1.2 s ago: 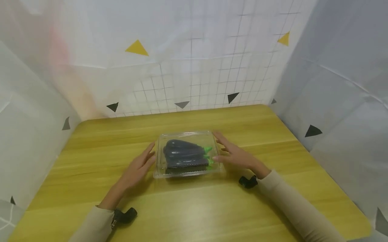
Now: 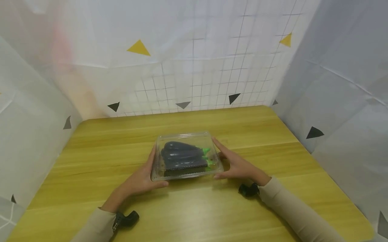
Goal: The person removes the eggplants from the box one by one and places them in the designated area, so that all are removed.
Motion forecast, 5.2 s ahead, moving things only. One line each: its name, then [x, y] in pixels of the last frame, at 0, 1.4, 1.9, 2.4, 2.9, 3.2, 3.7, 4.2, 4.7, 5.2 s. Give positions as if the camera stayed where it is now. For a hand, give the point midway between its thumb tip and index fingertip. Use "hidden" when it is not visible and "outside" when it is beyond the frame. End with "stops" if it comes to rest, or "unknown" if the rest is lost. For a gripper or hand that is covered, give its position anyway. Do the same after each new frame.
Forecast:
clear plastic clamshell box: [187, 157] [184, 152] [186, 148] [185, 145] stops
left hand: [166, 164] [161, 157] [158, 151] [162, 155] [162, 154] [162, 154] [160, 149] stops
right hand: [218, 157] [215, 155] [219, 145] [218, 149] [217, 151] [216, 150] [216, 141] [198, 144] [194, 149] [193, 151]

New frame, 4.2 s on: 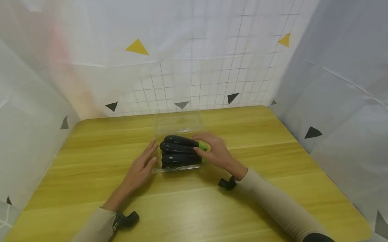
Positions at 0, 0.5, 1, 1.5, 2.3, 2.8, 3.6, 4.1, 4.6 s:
dark purple eggplant: [181, 149] [181, 148] [181, 148] [181, 147] [189, 135] [200, 127] [209, 118] [213, 114] [215, 113]
right hand: [197, 144] [193, 149] [191, 151] [192, 147] [199, 136] [210, 127] [219, 118] [222, 114] [224, 113]

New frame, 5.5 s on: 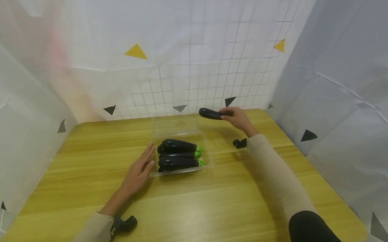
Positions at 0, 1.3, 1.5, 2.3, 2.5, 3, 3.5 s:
right hand: [224, 115] [227, 121] [227, 120] [231, 119] [231, 119] [232, 118] [226, 114]

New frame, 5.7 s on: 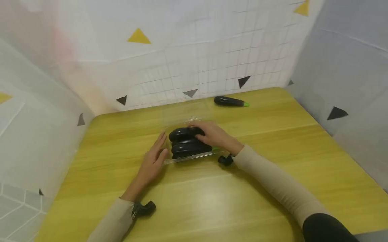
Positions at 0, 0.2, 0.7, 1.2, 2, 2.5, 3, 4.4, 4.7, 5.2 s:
dark purple eggplant: [191, 132] [189, 131] [190, 129] [189, 122] [197, 115] [203, 112] [208, 110] [224, 106] [225, 106] [229, 108]
right hand: [192, 132] [192, 130] [194, 129] [197, 123] [206, 115] [211, 113] [216, 109] [232, 105] [233, 105] [237, 106]

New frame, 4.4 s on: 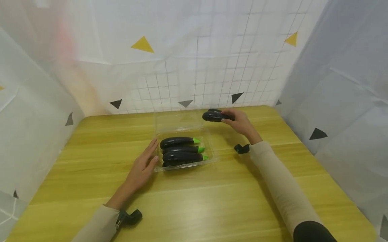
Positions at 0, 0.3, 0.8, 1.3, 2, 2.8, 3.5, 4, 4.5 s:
right hand: [226, 117] [227, 117] [230, 118] [230, 118] [231, 118] [222, 116] [207, 128] [195, 143] [190, 151]

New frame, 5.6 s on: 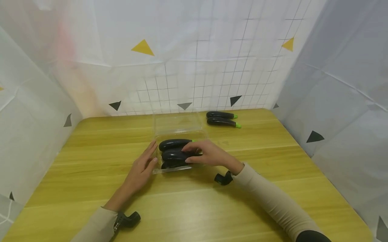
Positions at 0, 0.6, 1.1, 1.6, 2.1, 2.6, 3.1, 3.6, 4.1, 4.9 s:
dark purple eggplant: [182, 156] [185, 151] [190, 144] [195, 140] [199, 137] [203, 134] [208, 129] [214, 126] [217, 125] [222, 126]
right hand: [188, 157] [192, 151] [196, 145] [201, 141] [205, 137] [209, 134] [214, 130] [218, 127] [222, 124] [227, 126]

